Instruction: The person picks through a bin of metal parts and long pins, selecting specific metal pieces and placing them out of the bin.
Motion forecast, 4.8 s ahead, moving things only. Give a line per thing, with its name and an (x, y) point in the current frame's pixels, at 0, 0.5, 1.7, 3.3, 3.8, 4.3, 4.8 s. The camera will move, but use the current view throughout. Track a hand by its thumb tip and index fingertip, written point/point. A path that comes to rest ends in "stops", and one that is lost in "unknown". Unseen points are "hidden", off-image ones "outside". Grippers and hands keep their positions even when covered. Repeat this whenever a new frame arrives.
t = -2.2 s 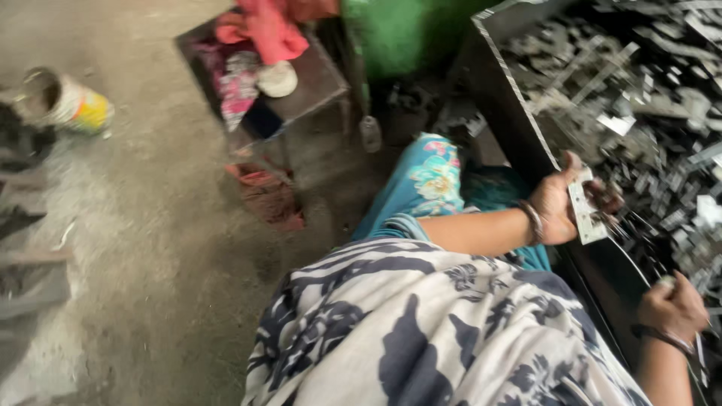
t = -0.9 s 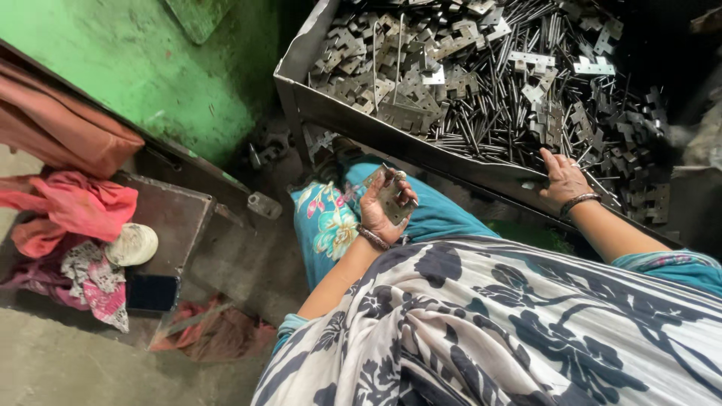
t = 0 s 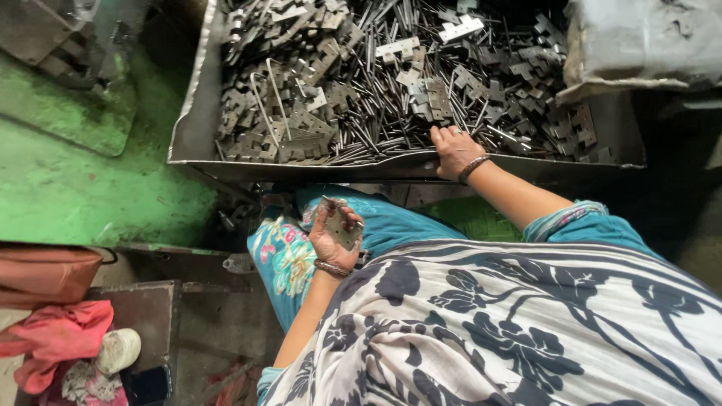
steel hinge leaf: (341, 226) (298, 216) (381, 165) hidden hidden hidden hidden
steel hinge leaf: (439, 99) (439, 99) (455, 127) hidden hidden hidden hidden
steel hinge leaf: hidden hidden hidden (284, 164) (335, 145) (339, 124) (368, 131)
steel hinge leaf: hidden hidden hidden hidden hidden (453, 116) (480, 117)
left hand: (321, 206)/(329, 203) (286, 201)/(291, 193) (369, 162)/(376, 160) (292, 172)/(261, 164) (339, 150)/(338, 138) (333, 105)/(339, 100) (373, 136)/(375, 129)
right hand: (443, 167)/(435, 128) (447, 166)/(449, 145) (466, 139)/(464, 123) unknown

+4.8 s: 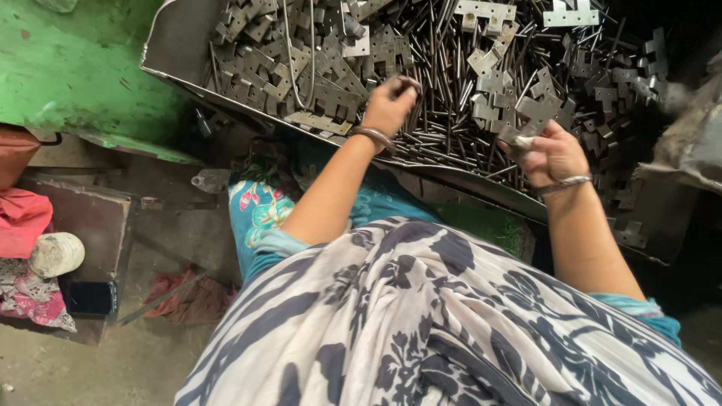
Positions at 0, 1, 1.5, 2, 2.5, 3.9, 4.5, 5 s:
steel hinge leaf: hidden (503, 112) (503, 112) (509, 107) (450, 143) hidden hidden hidden
steel hinge leaf: hidden hidden hidden hidden hidden (357, 82) (331, 59) (377, 120)
left hand: (411, 100)/(414, 93) (365, 130)/(334, 112) (358, 110)/(352, 107) (352, 99)/(349, 92) (345, 81)/(337, 67) (355, 97)/(347, 68) (332, 53)/(326, 36) (381, 132)/(367, 126)
right hand: (523, 135)/(526, 109) (705, 85)/(719, 60) (492, 127)/(520, 88) (495, 142)/(516, 95) (467, 131)/(432, 128) (606, 113)/(635, 49) (511, 119)/(467, 94) (500, 96)/(500, 90)

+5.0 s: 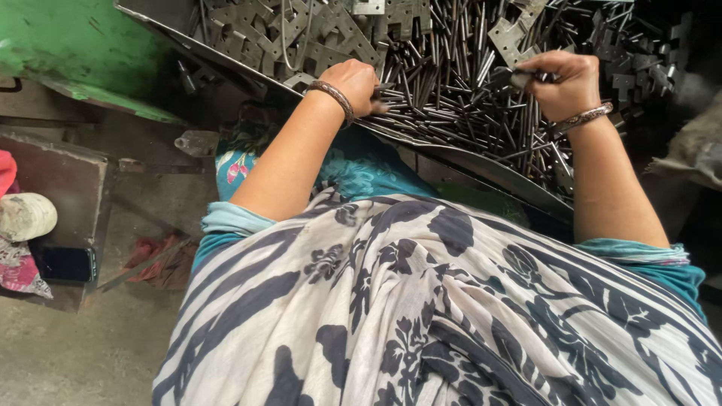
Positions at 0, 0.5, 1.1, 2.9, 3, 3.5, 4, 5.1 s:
steel hinge leaf: (380, 92) (428, 101) (425, 99) hidden hidden hidden hidden hidden
steel hinge leaf: (517, 77) (566, 62) (560, 88) hidden hidden hidden hidden hidden
shiny steel hinge leaf: hidden (488, 104) (488, 104) (488, 104) (488, 104) (569, 59) (489, 97) (514, 84)
steel hinge leaf: hidden hidden hidden hidden hidden (371, 30) (414, 55) (432, 101)
left hand: (385, 106)/(369, 99) (415, 91)/(411, 93) (407, 89)/(406, 90) (337, 84)/(312, 69) (342, 82)/(314, 70) (385, 87)/(374, 70) (425, 64)/(417, 40) (439, 76)/(462, 58)
right hand: (514, 78)/(516, 71) (567, 57)/(584, 53) (579, 70)/(573, 72) unknown

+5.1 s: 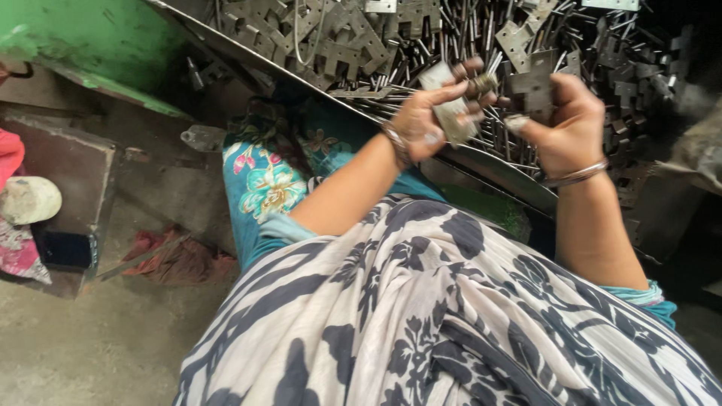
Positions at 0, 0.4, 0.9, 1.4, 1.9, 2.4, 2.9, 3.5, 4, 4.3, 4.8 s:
shiny steel hinge leaf: (534, 88) (514, 86) hidden hidden hidden hidden hidden hidden hidden hidden hidden
steel hinge leaf: (448, 104) (504, 100) hidden hidden hidden hidden hidden hidden hidden hidden hidden
steel hinge leaf: hidden hidden (397, 36) (423, 91) (435, 87) (393, 41) (388, 74) (503, 92) (415, 33) (467, 97) outside
steel hinge leaf: (514, 45) (514, 45) (514, 45) (514, 45) (538, 62) (578, 83) (526, 81) (551, 81) (600, 101) (486, 89) outside
left hand: (456, 79)/(479, 62) (475, 109)/(463, 89) (391, 54)/(387, 33) (419, 80)/(415, 82) (427, 87)/(420, 75) (406, 51)/(421, 5) (413, 63)/(413, 54) (488, 97)/(482, 92) (451, 43)/(450, 36) (463, 60)/(488, 70) (372, 52)/(334, 1)
right hand: (509, 122)/(525, 84) (517, 113)/(524, 75) outside unknown

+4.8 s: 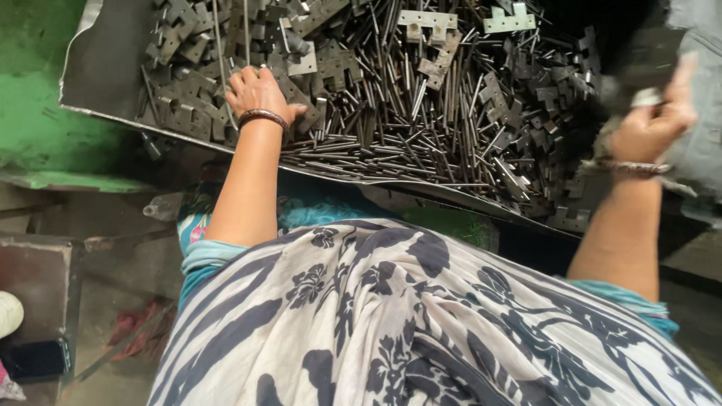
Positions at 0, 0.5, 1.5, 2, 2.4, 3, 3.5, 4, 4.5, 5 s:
steel hinge leaf: (649, 70) (707, 110) hidden hidden hidden hidden hidden hidden hidden hidden
steel hinge leaf: (654, 56) (713, 103) hidden hidden hidden hidden hidden hidden hidden hidden
steel hinge leaf: hidden (324, 85) (405, 124) (350, 103) (404, 132) hidden hidden hidden hidden hidden
steel hinge leaf: (493, 96) (493, 96) (478, 107) (511, 106) (415, 130) hidden hidden hidden hidden hidden
steel hinge leaf: hidden hidden hidden hidden hidden hidden (353, 63) (406, 117) (369, 117) (409, 124)
steel hinge leaf: (440, 60) (440, 60) (440, 60) (440, 60) (440, 60) (440, 60) (447, 66) (454, 73) (476, 84) (412, 122)
left hand: (303, 106)/(257, 70) (322, 93)/(320, 76) (410, 142)/(395, 122) (368, 89)/(374, 91) (393, 99)/(416, 101) (358, 92)/(364, 84) (355, 29)/(375, 35) (392, 123)/(389, 119) (366, 92)/(381, 84) (397, 74)/(417, 101)
right hand: (636, 86)/(656, 54) (557, 97)/(568, 83) (475, 107)/(477, 90) (507, 109)/(522, 92) (423, 145)/(420, 103) (679, 127)/(681, 103) (454, 78)/(424, 64) (472, 77)/(466, 77) (484, 77)/(484, 62) (425, 143)/(407, 103)

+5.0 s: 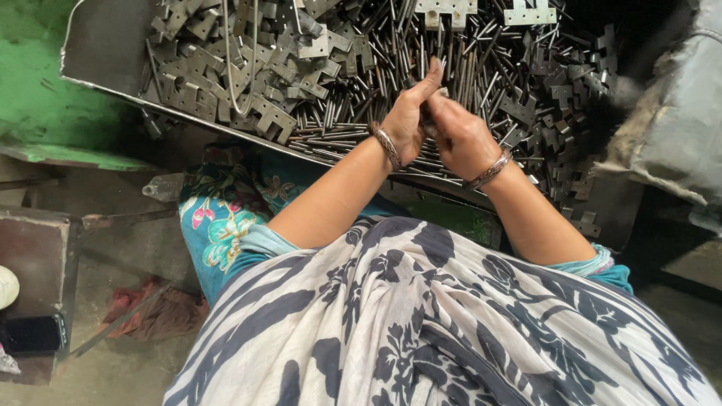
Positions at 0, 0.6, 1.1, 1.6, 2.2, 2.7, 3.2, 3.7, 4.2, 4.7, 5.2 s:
steel hinge leaf: hidden (367, 65) (405, 86) (401, 90) (392, 107) (382, 102) (509, 84) hidden hidden hidden hidden
shiny steel hinge leaf: hidden (564, 163) (564, 163) (549, 148) (536, 84) (490, 79) (530, 55) hidden hidden hidden hidden
steel hinge leaf: hidden hidden hidden hidden hidden hidden hidden (365, 33) (378, 23) (367, 90) (347, 79)
dark steel hinge leaf: hidden hidden hidden hidden hidden hidden hidden hidden hidden (534, 118) (513, 87)
left hand: (418, 61)/(436, 90) (373, 79)/(363, 51) (384, 72)/(382, 67) (400, 94)/(400, 87) (376, 114)/(384, 105) (387, 77)/(403, 69) (413, 79)/(402, 56) (366, 78)/(352, 37) (351, 21)/(346, 11) (367, 99)/(358, 92) (366, 57)/(376, 65)
right hand: (441, 133)/(427, 91) (665, 120)/(688, 100) (564, 129)/(568, 109) (536, 174)/(538, 158) (530, 93)/(522, 91) (459, 113)/(458, 96) (529, 93)/(535, 62) unknown

